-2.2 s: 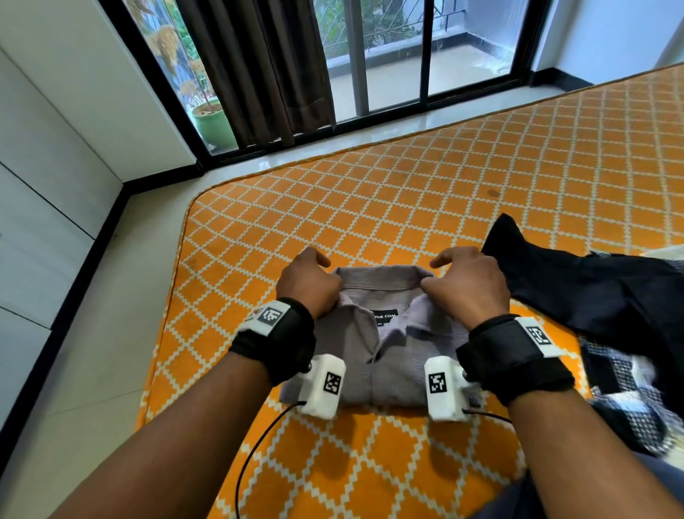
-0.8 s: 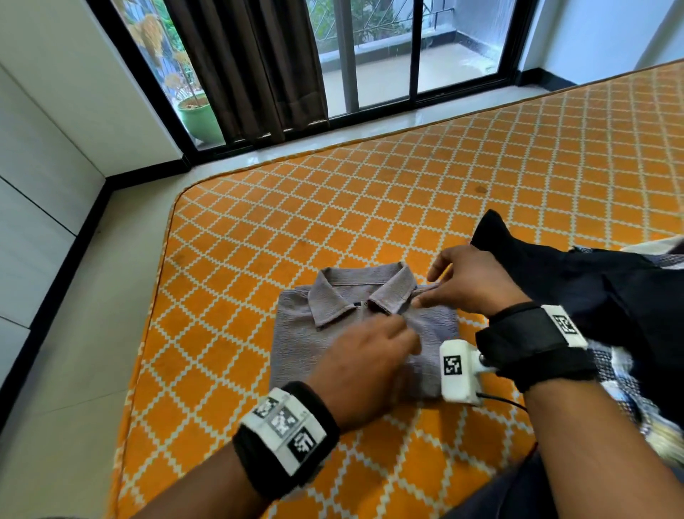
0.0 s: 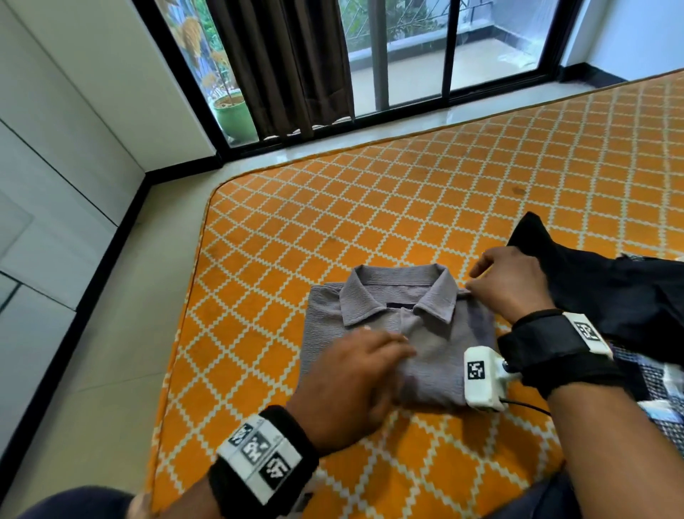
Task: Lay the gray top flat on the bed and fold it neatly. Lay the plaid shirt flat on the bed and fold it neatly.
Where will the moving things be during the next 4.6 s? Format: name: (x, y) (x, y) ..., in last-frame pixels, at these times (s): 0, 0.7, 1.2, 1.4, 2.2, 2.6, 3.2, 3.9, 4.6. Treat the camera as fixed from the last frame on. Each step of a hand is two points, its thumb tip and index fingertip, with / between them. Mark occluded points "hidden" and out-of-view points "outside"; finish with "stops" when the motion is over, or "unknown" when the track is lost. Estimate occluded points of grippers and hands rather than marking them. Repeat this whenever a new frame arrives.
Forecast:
gray collared top: (398, 334) (384, 332) (393, 338) (396, 339) (410, 280) (493, 135) (568, 129) stops
black and white plaid shirt: (650, 387) (650, 387) (650, 387) (650, 387) (650, 387) (650, 387) (650, 387) (619, 414) outside
left hand: (397, 373)/(417, 349) (340, 337)/(314, 279) (351, 338)/(324, 331) (352, 337)/(337, 336) (364, 286)/(363, 245) (463, 167)/(451, 139) (501, 211)/(467, 191) (639, 444)/(661, 407) unknown
right hand: (468, 282)/(472, 282) (364, 345)/(373, 266) (426, 332)/(504, 290) (430, 335)/(469, 321) (472, 275)/(467, 249) (547, 120)/(544, 110) (582, 183)/(624, 181) outside unknown

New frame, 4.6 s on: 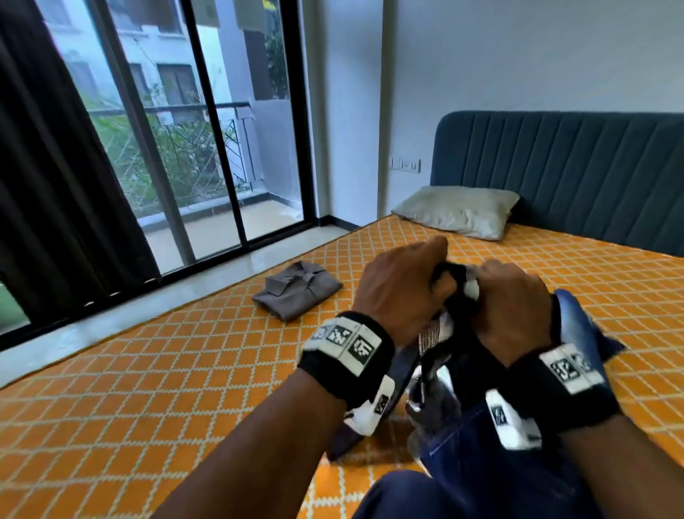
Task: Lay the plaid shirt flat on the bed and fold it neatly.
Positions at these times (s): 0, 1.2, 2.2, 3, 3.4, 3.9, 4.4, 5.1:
black and white plaid shirt: (440, 348) (57, 248) (108, 461) outside (26, 445) (165, 416) (91, 399) outside
left hand: (451, 277)/(436, 272) outside outside unknown
right hand: (462, 301)/(473, 293) (121, 407)/(137, 380) (98, 282)/(46, 276) (100, 407)/(149, 384) (127, 296)/(143, 294) (70, 284)/(55, 279) (140, 254)/(148, 245) (133, 177)/(174, 181)

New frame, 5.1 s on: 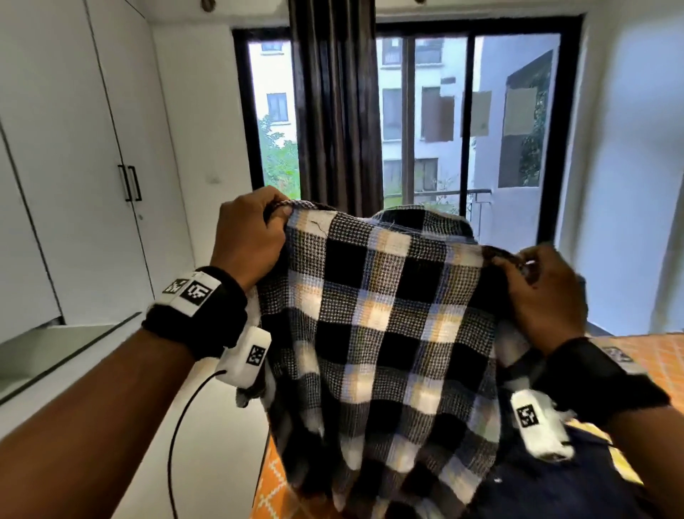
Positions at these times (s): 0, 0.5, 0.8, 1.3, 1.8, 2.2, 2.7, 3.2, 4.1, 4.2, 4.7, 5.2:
black and white plaid shirt: (379, 348) (352, 358) (369, 391) (369, 460) (373, 449) (372, 445) (377, 463) (389, 461) (403, 512) (405, 515) (405, 513) (388, 470)
black shirt: (556, 482) (556, 482) (556, 482) (556, 482) (556, 517) outside (639, 499) stops
left hand: (285, 205)/(289, 207) (245, 247)/(252, 246) (314, 322)/(308, 302) (344, 514)/(316, 466) outside/(414, 482) outside/(423, 488) outside/(271, 516) (295, 501)/(297, 507) outside outside outside (312, 419)/(297, 401)
right hand: (497, 258)/(515, 263) (472, 258)/(467, 252) (426, 304)/(426, 293) (473, 512)/(492, 474) (538, 504)/(542, 497) outside (415, 498)/(452, 494) (496, 450)/(497, 469) outside outside outside (458, 399)/(459, 397)

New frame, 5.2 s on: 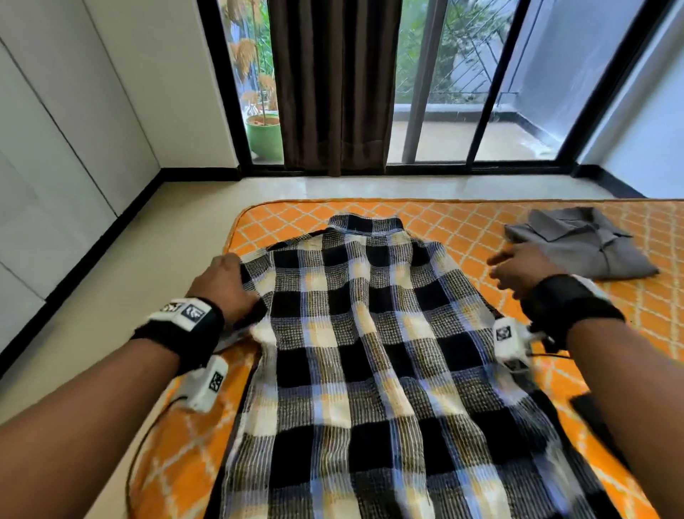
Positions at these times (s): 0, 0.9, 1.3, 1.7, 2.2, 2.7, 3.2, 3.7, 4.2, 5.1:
black and white plaid shirt: (369, 364) (372, 338) (369, 333) (374, 359) (373, 422) (394, 475) (393, 466) (393, 501) (403, 501) (399, 334)
left hand: (260, 295)/(238, 268) (251, 251)/(250, 238) (250, 255)/(244, 234) (275, 369)/(255, 335) (212, 471)/(193, 464) outside outside outside outside (561, 317)/(553, 315)
right hand: (486, 278)/(486, 274) (461, 266)/(485, 274) (483, 231)/(498, 226) (461, 395)/(484, 371) (560, 513)/(584, 473) outside outside outside/(555, 516) outside (536, 466)/(552, 449)

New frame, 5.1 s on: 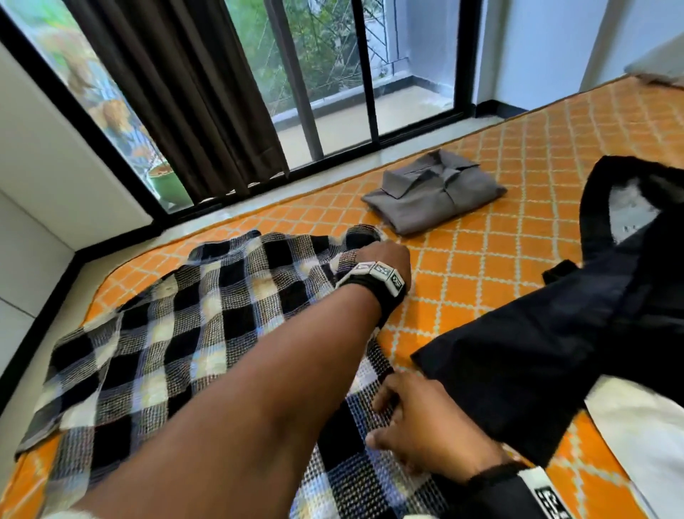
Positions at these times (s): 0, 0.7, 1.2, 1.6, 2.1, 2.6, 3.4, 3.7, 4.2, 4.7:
black and white plaid shirt: (219, 353) (252, 381) (259, 390) (253, 391) (205, 402) (181, 400) (191, 398) (192, 395) (174, 398) (189, 400)
left hand: (401, 271)/(395, 270) (238, 295)/(243, 305) (284, 299)/(256, 259) (354, 304)/(328, 261) (158, 333)/(188, 335) (10, 388)/(76, 392) (113, 457)/(116, 424) (110, 447)/(113, 393) (94, 457)/(89, 430) (115, 467)/(106, 392)
right hand: (368, 438)/(384, 413) (354, 418)/(384, 410) (355, 411)/(383, 409) (354, 414)/(386, 412) (314, 447)/(342, 416) (102, 419)/(124, 359) (163, 330)/(194, 331) (190, 333)/(228, 302) (117, 319)/(121, 305) (142, 383)/(148, 337)

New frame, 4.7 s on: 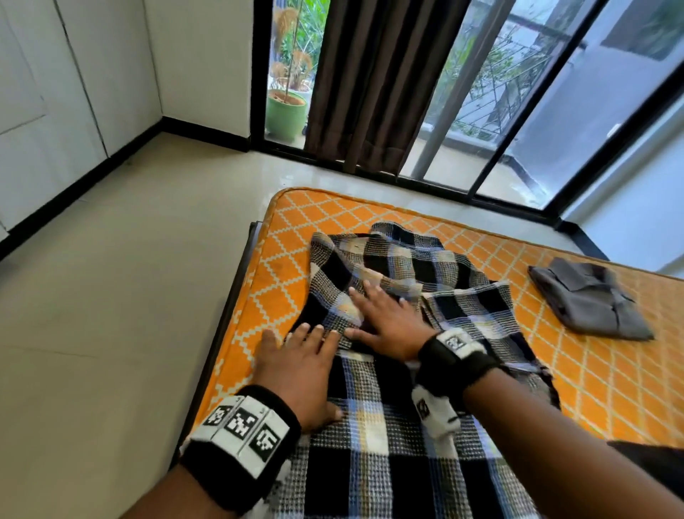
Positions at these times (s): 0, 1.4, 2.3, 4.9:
black and white plaid shirt: (401, 375) (454, 388) (428, 418) hidden
left hand: (347, 406)/(335, 325) (577, 395)/(535, 357) (441, 315)/(430, 283) unknown
right hand: (347, 330)/(351, 286) outside outside unknown

